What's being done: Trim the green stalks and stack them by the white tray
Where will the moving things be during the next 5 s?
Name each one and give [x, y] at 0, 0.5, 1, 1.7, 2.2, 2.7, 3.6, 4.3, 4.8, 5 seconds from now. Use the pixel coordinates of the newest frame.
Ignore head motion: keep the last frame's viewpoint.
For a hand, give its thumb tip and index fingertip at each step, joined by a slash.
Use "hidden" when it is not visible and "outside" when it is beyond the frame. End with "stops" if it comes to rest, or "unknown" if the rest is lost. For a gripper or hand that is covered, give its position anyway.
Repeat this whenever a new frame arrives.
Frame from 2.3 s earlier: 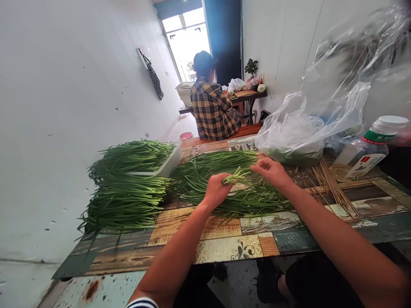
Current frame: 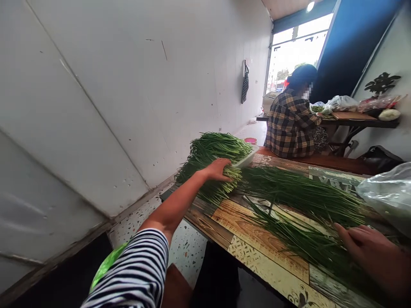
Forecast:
bunch of green stalks: hidden hidden hidden [337, 220] [332, 225] [322, 205] [331, 217] [319, 214] [317, 209] [313, 206]

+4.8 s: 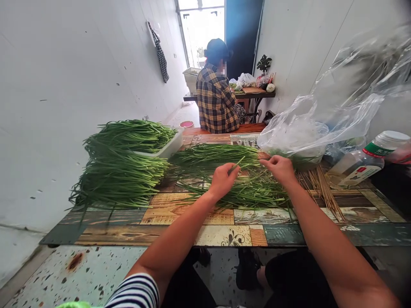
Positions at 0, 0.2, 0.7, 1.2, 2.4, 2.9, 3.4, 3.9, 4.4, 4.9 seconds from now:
bunch of green stalks: [234, 167] [232, 165] [233, 168] [238, 173] [236, 171] [229, 167] [236, 174] [235, 174] [235, 176] [236, 177]
left hand: [238, 168]/[238, 174] [236, 168]/[236, 169] [235, 165]/[239, 163] [243, 173]/[244, 181] [233, 173]/[237, 164] [225, 164]/[230, 158] [238, 171]/[242, 166] [238, 173]/[243, 170] [230, 175]/[240, 171] [239, 172]/[243, 172]
right hand: [259, 160]/[265, 166] [258, 165]/[259, 167] [259, 160]/[261, 168] [252, 162]/[255, 171] [257, 169]/[257, 171] [259, 168]/[259, 170] [255, 163]/[257, 165] [248, 170]/[248, 168] [258, 160]/[259, 162] [250, 164]/[246, 167]

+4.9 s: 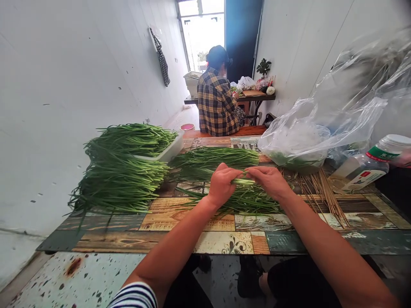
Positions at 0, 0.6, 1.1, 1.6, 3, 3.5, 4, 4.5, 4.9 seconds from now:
bunch of green stalks: [236, 181] [239, 183] [232, 174] [234, 174] [231, 172] [234, 175] stops
left hand: [239, 176]/[244, 176] [233, 180]/[243, 177] [231, 174]/[237, 165] [234, 177]/[237, 168] [237, 174]/[237, 180] [241, 178]/[240, 179] [239, 179]/[239, 184] stops
right hand: [251, 168]/[247, 171] [256, 164]/[262, 175] [257, 171]/[262, 175] [260, 173]/[260, 172] [254, 175]/[260, 181] [247, 173]/[249, 180] [248, 175]/[248, 178] [256, 165]/[256, 171] [247, 176]/[248, 181]

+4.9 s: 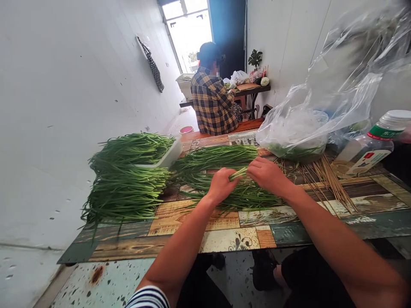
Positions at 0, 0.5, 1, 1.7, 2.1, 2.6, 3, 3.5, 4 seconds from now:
bunch of green stalks: [234, 175] [234, 175] [234, 174] [233, 174] [230, 170] [235, 171] [230, 166] [234, 172] [235, 172]
left hand: [241, 177]/[239, 181] [239, 177]/[239, 180] [239, 175]/[239, 180] [239, 176]/[239, 181] [236, 171]/[237, 178] [232, 172]/[239, 165] [228, 168]/[231, 162] [239, 170]/[242, 166] [243, 173]/[244, 172]
right hand: [247, 172]/[249, 176] [262, 154]/[259, 159] [256, 159]/[262, 166] [258, 167]/[255, 170] [259, 177]/[260, 180] [260, 165]/[263, 170] [262, 158]/[263, 161] [257, 160]/[259, 164] [246, 173]/[247, 175]

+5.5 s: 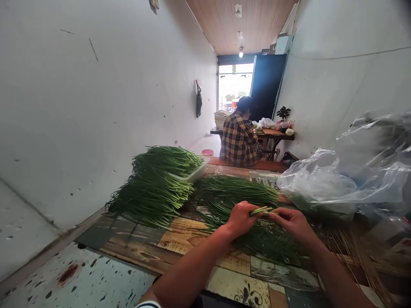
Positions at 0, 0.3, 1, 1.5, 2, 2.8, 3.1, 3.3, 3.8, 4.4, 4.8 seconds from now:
bunch of green stalks: [256, 211] [258, 213] [253, 213] [253, 215] [248, 204] [251, 210] [249, 206] [250, 208] [251, 209] [251, 210] [246, 201]
left hand: [262, 215]/[264, 218] [264, 218]/[265, 219] [260, 216]/[257, 221] [259, 218]/[258, 220] [249, 203]/[251, 201] [259, 211]/[260, 212] [258, 209]/[253, 217] [257, 210]/[255, 218] [258, 212]/[254, 218] [256, 209]/[257, 212] [251, 200]/[252, 199]
right hand: [271, 218]/[270, 222] [272, 221]/[275, 226] [282, 198]/[280, 223] [277, 204]/[286, 217] [277, 219]/[278, 218] [276, 206]/[274, 212] [268, 210]/[266, 212] [270, 208]/[269, 211] [265, 213]/[265, 215] [277, 207]/[276, 207] [273, 212]/[272, 214]

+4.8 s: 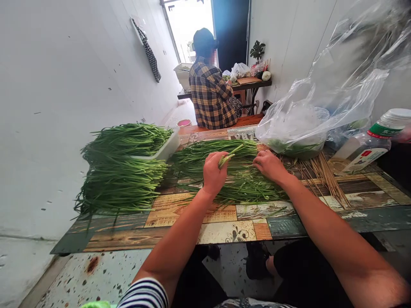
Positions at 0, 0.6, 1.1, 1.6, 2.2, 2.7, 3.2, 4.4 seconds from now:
bunch of green stalks: [224, 160] [232, 164] [232, 163] [233, 169] [235, 168] [237, 167] [236, 166] [228, 161]
left hand: [228, 157]/[230, 157] [239, 163]/[241, 162] [238, 165]/[238, 166] [239, 168]/[239, 172] [241, 167]/[241, 172] [238, 170]/[241, 169] [239, 167]/[241, 166] [233, 160]/[234, 153]
right hand: [254, 162]/[254, 164] [252, 157]/[250, 157] [265, 146]/[271, 159] [247, 168]/[250, 172] [253, 164]/[252, 166] [253, 167]/[251, 167] [250, 161]/[249, 166] [255, 161]/[255, 163]

